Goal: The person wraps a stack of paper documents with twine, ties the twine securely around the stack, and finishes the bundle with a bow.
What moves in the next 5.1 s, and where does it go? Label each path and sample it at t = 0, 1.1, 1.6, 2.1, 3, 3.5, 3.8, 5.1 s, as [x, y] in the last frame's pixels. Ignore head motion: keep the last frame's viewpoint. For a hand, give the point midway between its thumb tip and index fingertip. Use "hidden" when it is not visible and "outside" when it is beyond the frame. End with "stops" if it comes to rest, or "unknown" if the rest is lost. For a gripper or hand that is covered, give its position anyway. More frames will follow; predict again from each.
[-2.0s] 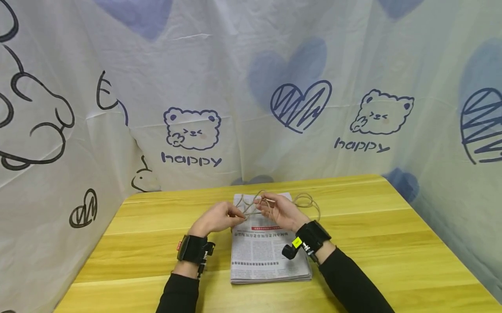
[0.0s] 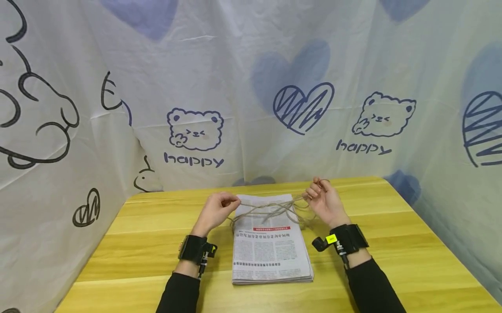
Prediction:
length of brown twine: [270, 210] [266, 219] stops
left hand: [239, 200] [183, 190] [147, 182] [163, 193] [230, 227] [215, 212] [162, 195] [223, 221]
right hand: [313, 179] [373, 193] [376, 185] [366, 185] [359, 185] stops

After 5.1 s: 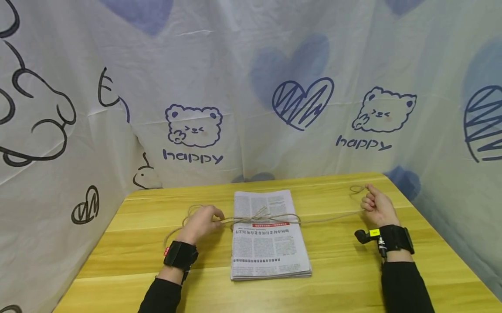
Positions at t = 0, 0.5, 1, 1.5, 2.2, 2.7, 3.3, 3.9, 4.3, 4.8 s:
length of brown twine: [264, 218] [263, 219] [264, 217] [262, 216] [264, 213] [268, 211] [270, 217] [270, 221] [271, 220] [272, 224]
left hand: [223, 218] [208, 209] [173, 214] [220, 213] [244, 218] [247, 225] [244, 221] [243, 224] [230, 218] [225, 223]
right hand: [361, 183] [358, 183] [335, 188] [286, 221] [295, 202] [299, 191] [301, 203] [304, 203] [314, 208] [323, 214]

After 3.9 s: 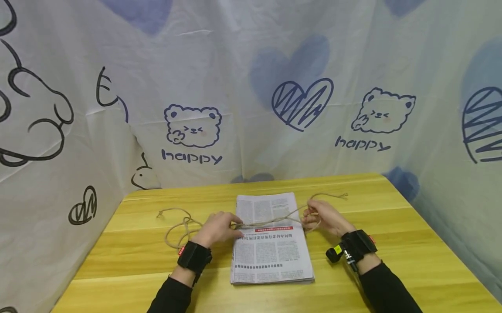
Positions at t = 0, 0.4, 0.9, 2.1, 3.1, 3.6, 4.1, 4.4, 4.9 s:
left hand: [242, 225] [229, 219] [224, 224] [235, 219] [232, 227] [237, 228] [250, 245] [258, 263] [248, 253]
right hand: [303, 203] [313, 209] [322, 215] [301, 206] [289, 215] [288, 217] [283, 213] [282, 211] [290, 210]

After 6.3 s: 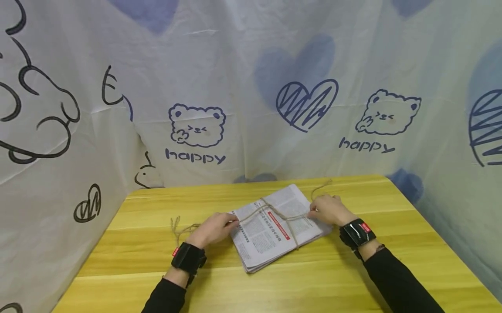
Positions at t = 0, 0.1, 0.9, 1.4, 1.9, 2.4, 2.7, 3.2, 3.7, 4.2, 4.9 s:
stack of folded newspapers: [278, 226] [277, 226] [277, 228] [277, 227] [277, 227] [276, 230] [276, 230] [277, 232] [275, 228] [273, 219] [286, 213]
length of brown twine: [276, 212] [277, 212] [275, 213] [275, 214] [275, 215] [276, 216] [277, 217] [276, 218] [277, 221] [274, 212] [289, 211]
left hand: [239, 220] [241, 222] [235, 238] [228, 226] [228, 220] [230, 213] [234, 214] [233, 221] [231, 212] [224, 208] [231, 219]
right hand: [305, 211] [304, 206] [305, 201] [310, 207] [305, 206] [306, 212] [306, 214] [304, 210] [302, 212] [302, 195] [320, 199]

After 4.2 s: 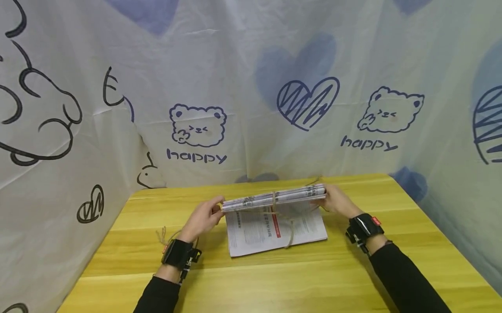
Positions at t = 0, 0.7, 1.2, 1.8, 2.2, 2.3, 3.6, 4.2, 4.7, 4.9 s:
stack of folded newspapers: [275, 218] [288, 213] [285, 226] stops
length of brown twine: [275, 211] [290, 210] [286, 226] [281, 226] stops
left hand: [226, 208] [232, 218] [237, 245] [224, 228] [232, 224] [236, 224] [226, 218] [226, 208] [222, 190] [223, 187]
right hand: [304, 194] [322, 198] [321, 215] [325, 206] [317, 202] [314, 200] [305, 214] [319, 192] [318, 178] [313, 176]

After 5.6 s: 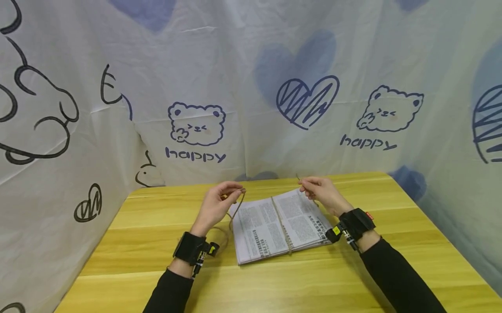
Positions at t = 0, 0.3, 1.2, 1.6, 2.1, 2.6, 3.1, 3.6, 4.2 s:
length of brown twine: [281, 223] [281, 223] [270, 210] [277, 216] [276, 212] [278, 216] [288, 207] [289, 205] [289, 209]
left hand: [241, 188] [252, 189] [264, 185] [257, 170] [272, 135] [265, 145] [290, 123] [300, 163] [301, 160]
right hand: [297, 180] [291, 181] [263, 195] [295, 174] [322, 165] [327, 163] [326, 165] [322, 166] [304, 176]

